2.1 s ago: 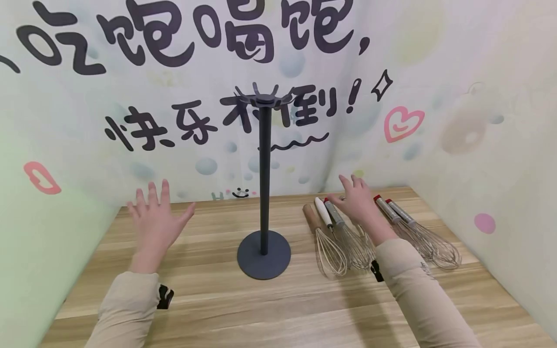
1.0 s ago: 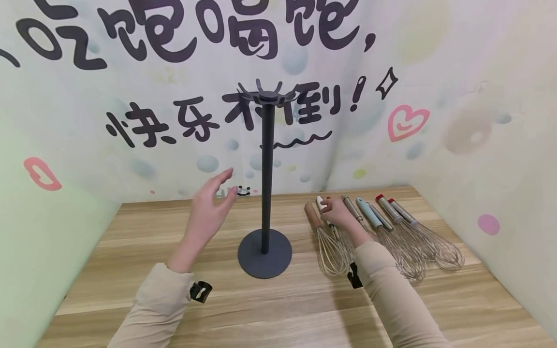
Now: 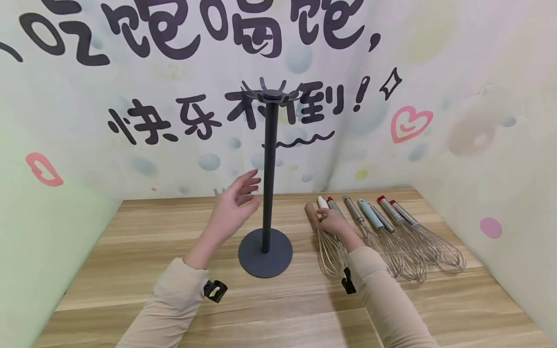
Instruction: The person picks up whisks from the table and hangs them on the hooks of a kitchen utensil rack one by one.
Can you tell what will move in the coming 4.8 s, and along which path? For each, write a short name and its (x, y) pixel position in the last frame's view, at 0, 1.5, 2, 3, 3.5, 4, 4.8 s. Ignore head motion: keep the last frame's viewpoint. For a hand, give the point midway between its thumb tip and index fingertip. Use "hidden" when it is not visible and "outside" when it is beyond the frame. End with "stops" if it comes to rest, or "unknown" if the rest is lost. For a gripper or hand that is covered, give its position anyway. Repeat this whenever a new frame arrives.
wooden-handled whisk: (322, 236) (319, 232) (320, 222) (320, 199) (319, 191) (320, 183) (319, 178)
left hand: (258, 186) (265, 183) (267, 180) (268, 167) (269, 160) (270, 155) (273, 159)
right hand: (317, 219) (309, 213) (313, 202) (316, 182) (316, 174) (317, 166) (316, 159)

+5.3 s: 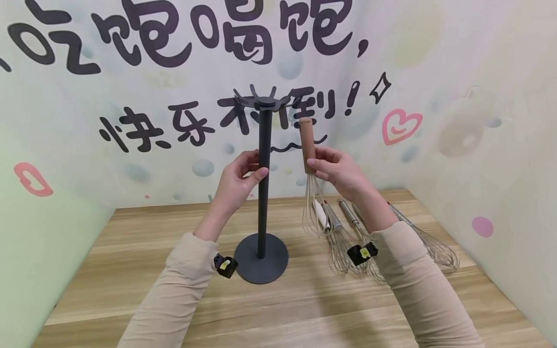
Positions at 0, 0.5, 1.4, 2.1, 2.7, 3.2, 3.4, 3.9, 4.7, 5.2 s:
wooden-handled whisk: (311, 175) (314, 164) (316, 154) (314, 153) (312, 153) (306, 153) (304, 153) stops
right hand: (307, 155) (311, 145) (310, 135) (309, 136) (306, 136) (301, 136) (300, 136) (296, 137) (300, 142) (304, 145)

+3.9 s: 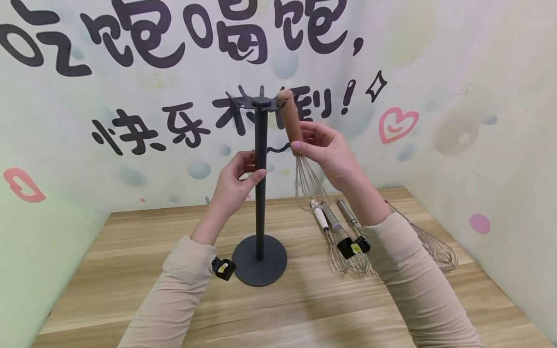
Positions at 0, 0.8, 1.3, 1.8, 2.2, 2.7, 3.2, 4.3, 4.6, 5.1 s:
right hand: (292, 137) (296, 143) (301, 145) (307, 147) (315, 150) (322, 162) (323, 172) (317, 195) (315, 199) (316, 207)

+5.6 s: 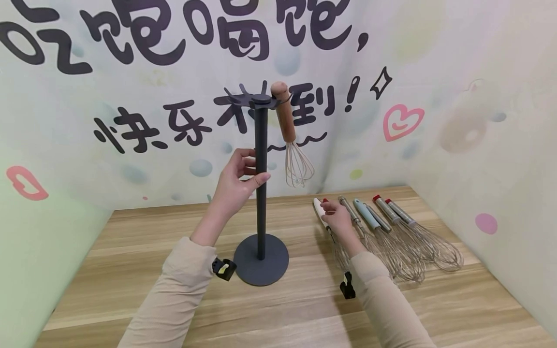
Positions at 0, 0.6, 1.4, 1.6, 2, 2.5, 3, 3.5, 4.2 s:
white-handled whisk: (331, 232) (329, 230) (325, 232) (324, 232) (322, 233) (320, 233) (321, 234) (322, 230) (321, 221)
right hand: (321, 211) (322, 216) (319, 219) (318, 220) (315, 221) (314, 223) (314, 224) (316, 219) (315, 208)

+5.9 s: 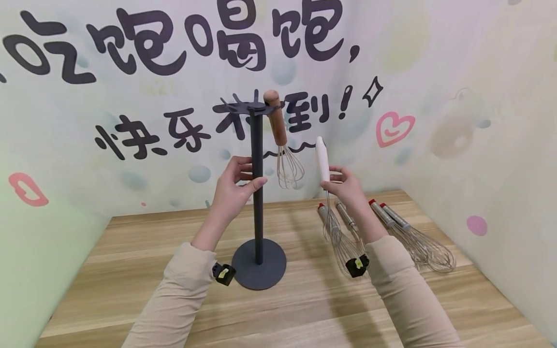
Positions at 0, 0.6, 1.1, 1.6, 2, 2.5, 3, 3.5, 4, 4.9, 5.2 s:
white-handled whisk: (327, 191) (328, 178) (323, 171) (320, 163) (318, 159) (317, 158) (316, 157) (315, 157) (311, 159) (296, 164) (293, 164)
right hand: (323, 176) (324, 161) (319, 153) (315, 147) (313, 144) (310, 142) (309, 141) (306, 141) (302, 144) (291, 152) (290, 153)

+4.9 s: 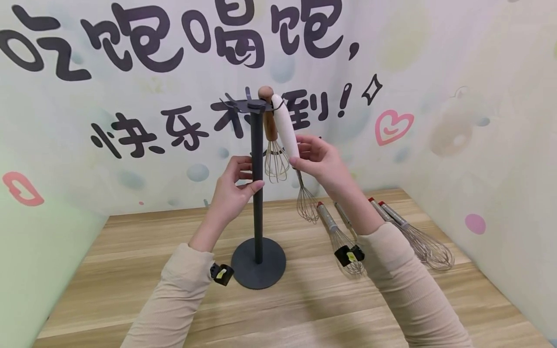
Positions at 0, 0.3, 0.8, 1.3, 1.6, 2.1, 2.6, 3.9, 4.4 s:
white-handled whisk: (295, 162) (292, 162) (289, 161) (288, 158) (289, 158) (286, 154) stops
right hand: (290, 150) (289, 152) (290, 151) (292, 152) (292, 153) (299, 155) (315, 161) (325, 191) (327, 198)

